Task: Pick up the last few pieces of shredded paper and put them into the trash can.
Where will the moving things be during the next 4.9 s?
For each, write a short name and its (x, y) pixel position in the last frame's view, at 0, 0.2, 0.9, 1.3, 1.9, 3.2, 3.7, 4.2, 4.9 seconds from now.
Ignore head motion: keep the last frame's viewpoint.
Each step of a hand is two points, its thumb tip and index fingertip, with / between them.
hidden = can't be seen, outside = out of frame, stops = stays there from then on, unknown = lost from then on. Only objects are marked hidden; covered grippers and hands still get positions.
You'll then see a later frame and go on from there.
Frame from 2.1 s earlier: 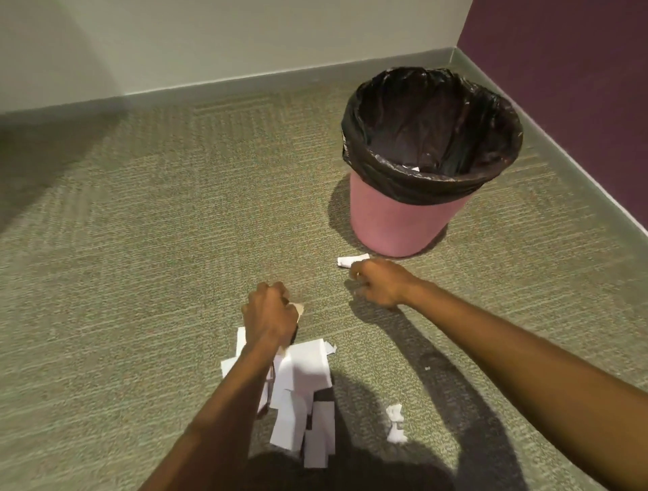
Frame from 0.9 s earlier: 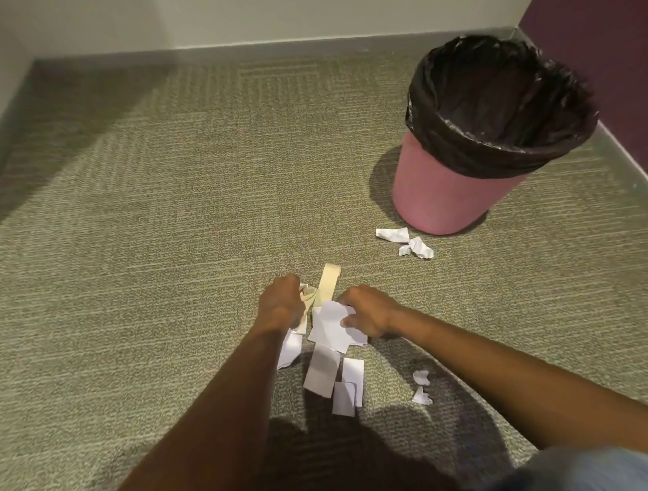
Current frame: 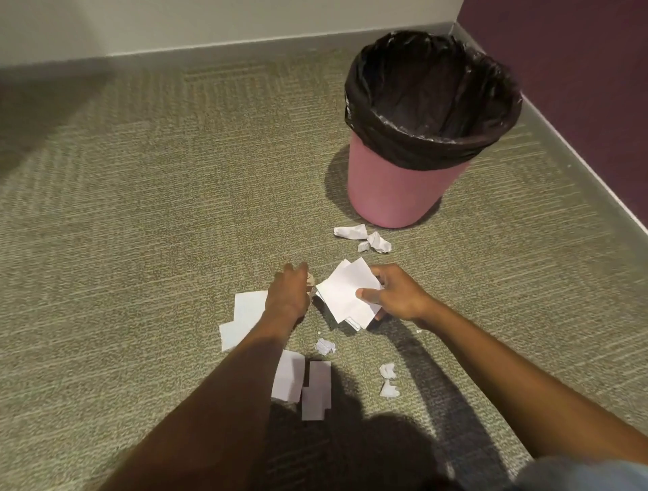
stack of white paper squares: (349, 294) (350, 279) (448, 85) hidden hidden hidden hidden hidden hidden
bunch of tan paper strips: (310, 282) (305, 290) (384, 41) hidden hidden hidden hidden hidden hidden
large white paper pieces: (244, 317) (244, 317) (244, 317) (244, 317) (244, 317) (273, 306) (301, 240) (422, 56) hidden
white paper strip: (321, 382) (321, 382) (321, 382) (321, 382) (321, 382) (321, 332) (350, 269) (461, 38) hidden
small crumpled paper ball: (325, 347) (325, 347) (325, 347) (325, 347) hidden (351, 330) (378, 292) (484, 80) hidden
left hand: (300, 291)/(301, 270) (305, 294)/(302, 286) (385, 31)/(364, 30) (461, 51)/(426, 73) (288, 290)/(273, 274) (270, 307)/(265, 301) (305, 241)/(299, 234) (428, 76)/(411, 66) (321, 192)/(325, 191)
right hand: (359, 292)/(355, 284) (361, 279)/(358, 271) (459, 99)/(460, 84) (467, 92)/(459, 93) (318, 358)/(309, 314) (341, 331)/(342, 332) (373, 281)/(375, 278) (478, 70)/(480, 66) (422, 137)/(418, 137)

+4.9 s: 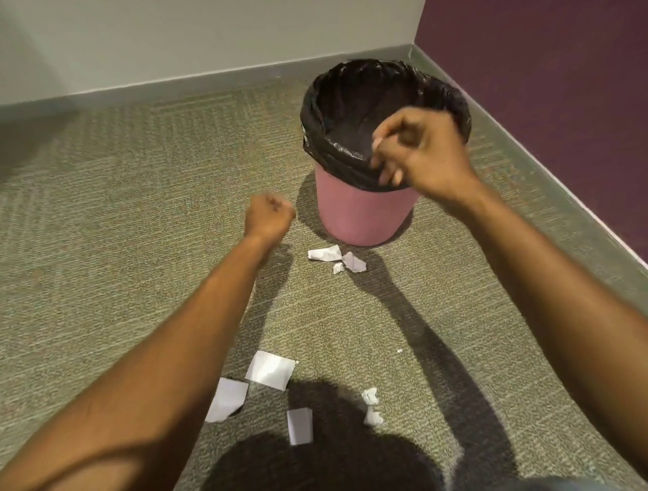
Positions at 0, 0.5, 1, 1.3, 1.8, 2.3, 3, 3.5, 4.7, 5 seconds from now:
crumpled white paper strip: (325, 253) (325, 253) (327, 279) (337, 289) (329, 288) hidden hidden hidden (282, 359) (289, 312)
crumpled white paper wad: (354, 262) (345, 262) (337, 263) (348, 290) (384, 315) (371, 361) (393, 418) (391, 410) (382, 399) (380, 397)
small crumpled paper scraps: (372, 407) (372, 407) (372, 407) (372, 407) (372, 407) (372, 407) (372, 405) (370, 401) (359, 381) (357, 378)
small white paper rectangle: (300, 426) (300, 426) (300, 426) (300, 426) (300, 426) (300, 426) (300, 426) (316, 423) hidden hidden
white paper square: (270, 370) (270, 370) (270, 370) (270, 370) (270, 370) (270, 370) (270, 370) (270, 370) (274, 376) (279, 385)
left hand: (286, 220)/(290, 219) (318, 293)/(315, 283) (326, 285)/(321, 256) (335, 295)/(338, 267) (325, 277)/(327, 294) (317, 393)/(314, 382) (306, 425)/(322, 420) (318, 419)/(321, 415) (278, 387)/(295, 352) (275, 381)/(292, 364)
right hand: (374, 163)/(371, 163) (339, 278)/(339, 259) (348, 286)/(334, 264) (358, 300)/(341, 276) (387, 320)/(373, 307) (358, 332)/(354, 345) (362, 403)/(365, 385) (360, 394)/(356, 397) (347, 384)/(365, 388) (345, 381)/(364, 387)

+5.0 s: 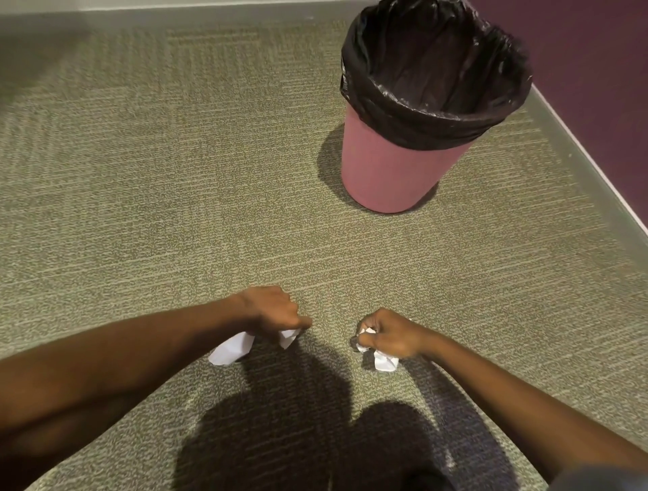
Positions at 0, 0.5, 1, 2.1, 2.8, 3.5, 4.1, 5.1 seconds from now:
crumpled white paper strip: (304, 268) (336, 154) outside hidden hidden hidden hidden hidden
crumpled white paper wad: (385, 360) (380, 351) (401, 247) (456, 61) hidden hidden hidden hidden
small crumpled paper scraps: (364, 339) (362, 323) (379, 203) (456, 19) hidden hidden hidden hidden
white paper square: (289, 336) (344, 189) (450, 39) hidden hidden hidden hidden hidden
curved white paper scrap: (232, 349) (232, 349) (232, 349) (232, 349) (232, 349) (231, 348) (241, 359) (442, 9)
left hand: (283, 333)/(301, 319) (355, 188)/(342, 187) (472, 24)/(445, 33) (303, 77)/(296, 105) (246, 247)/(243, 248) (242, 344)/(231, 339) (244, 373)/(250, 349) (428, 26)/(426, 3)
right hand: (353, 340)/(369, 349) (353, 326)/(359, 335) (373, 204)/(370, 218) (459, 10)/(449, 31) (443, 52)/(434, 62) (311, 203)/(310, 211) (330, 257)/(333, 265) (380, 196)/(374, 204)

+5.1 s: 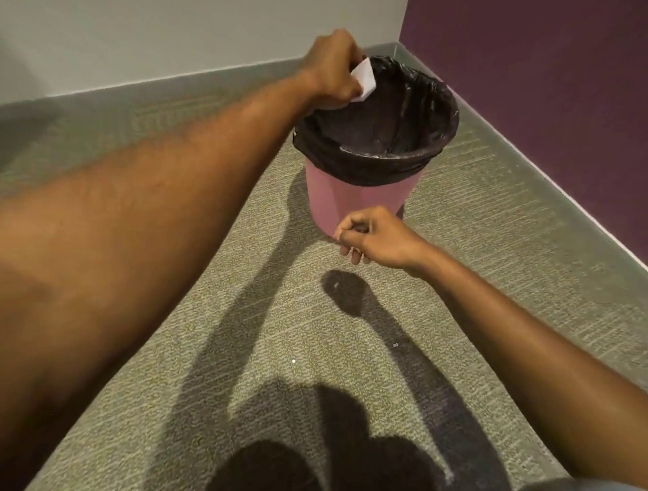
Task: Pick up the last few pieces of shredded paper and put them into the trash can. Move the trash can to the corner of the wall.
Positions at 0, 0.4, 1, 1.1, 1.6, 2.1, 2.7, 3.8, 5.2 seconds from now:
pink trash can with black liner: (373, 145) (373, 145) (373, 145) (373, 145) (373, 145) (373, 145) (421, 22) hidden hidden
left hand: (359, 87)/(354, 69) (331, 92)/(326, 92) (317, 101)/(308, 121) (312, 85)/(311, 112) (303, 101)/(302, 105) (303, 107)/(310, 103) (304, 15)/(309, 2) unknown
right hand: (343, 236)/(339, 243) (355, 245)/(351, 252) (482, 129)/(469, 157) (481, 116)/(466, 143) (451, 130)/(446, 140) (447, 128)/(444, 136) (559, 10)/(566, 12) unknown

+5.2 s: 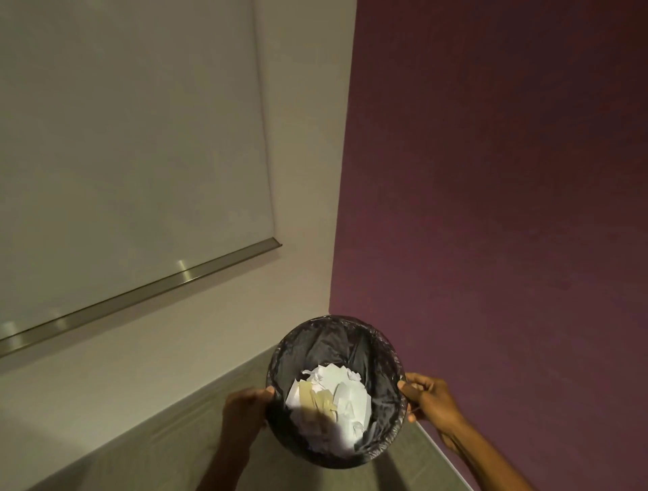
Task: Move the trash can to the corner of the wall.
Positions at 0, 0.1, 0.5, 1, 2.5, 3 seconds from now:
pink trash can with black liner: (335, 392) (333, 379) (331, 343) (331, 324) (320, 354) (320, 356)
left hand: (275, 385)/(274, 405) (273, 374)/(276, 388) (280, 343)/(283, 353) (292, 330)/(296, 331) (294, 361)/(294, 362) (294, 363)/(293, 367)
right hand: (401, 386)/(393, 385) (395, 371)/(388, 372) (384, 333)/(385, 342) (373, 318)/(374, 322) (349, 354)/(353, 354) (349, 355)/(350, 354)

